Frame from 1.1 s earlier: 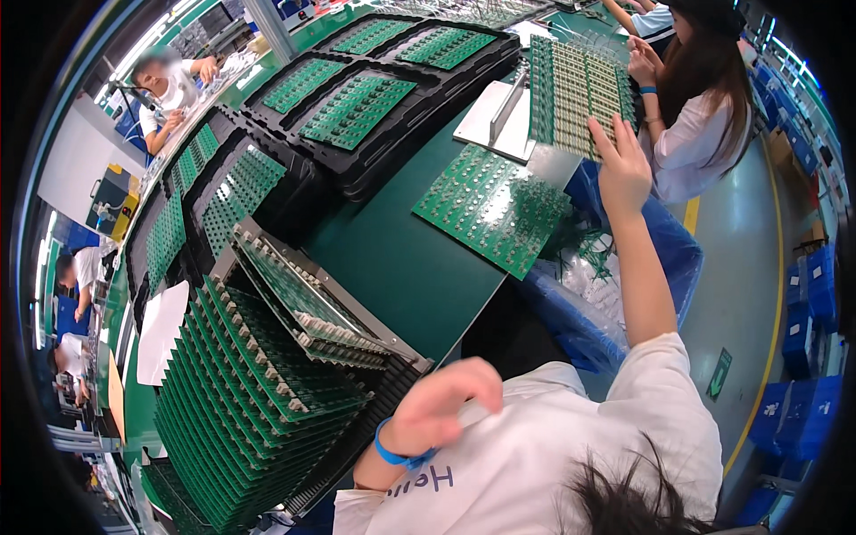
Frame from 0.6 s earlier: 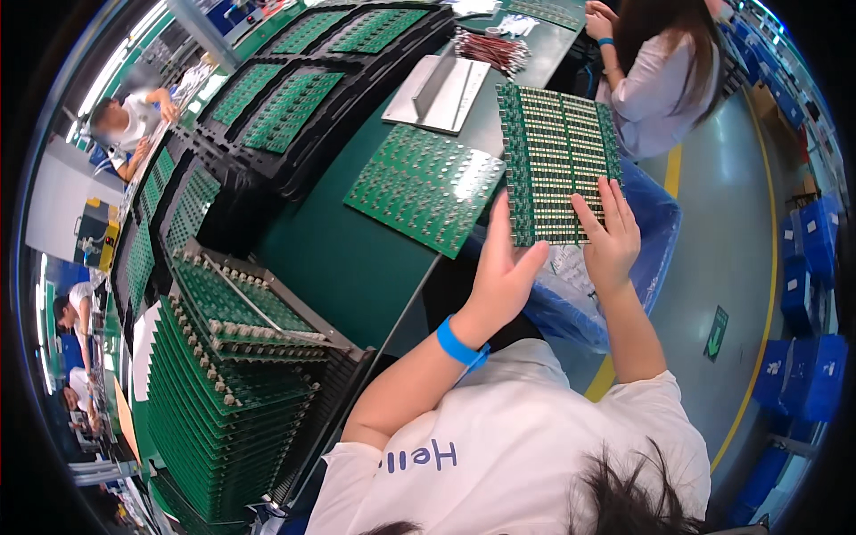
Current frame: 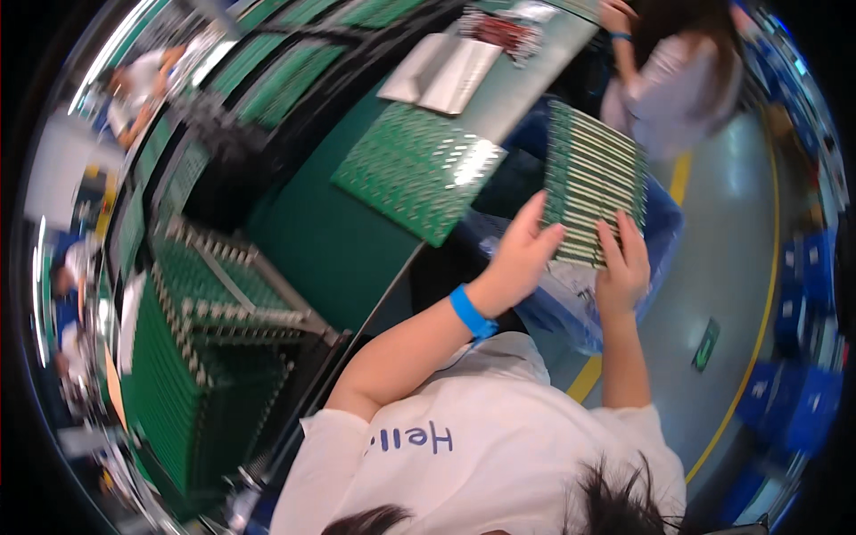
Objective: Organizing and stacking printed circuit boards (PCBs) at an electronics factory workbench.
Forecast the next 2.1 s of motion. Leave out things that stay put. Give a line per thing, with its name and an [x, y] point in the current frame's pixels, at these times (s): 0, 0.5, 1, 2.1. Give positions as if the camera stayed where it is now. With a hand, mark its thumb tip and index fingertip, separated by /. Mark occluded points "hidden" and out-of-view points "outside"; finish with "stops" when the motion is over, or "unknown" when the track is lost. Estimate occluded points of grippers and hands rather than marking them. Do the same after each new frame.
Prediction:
green LED circuit board panel: [595, 183] [546, 277] [458, 335] [356, 334]
left hand: [576, 225]/[570, 185] [464, 329]/[451, 262] [416, 366]/[404, 311] [396, 354]/[416, 342]
right hand: [622, 246]/[614, 218] [636, 403]/[599, 303] [676, 368]/[641, 342] [363, 472]/[342, 415]

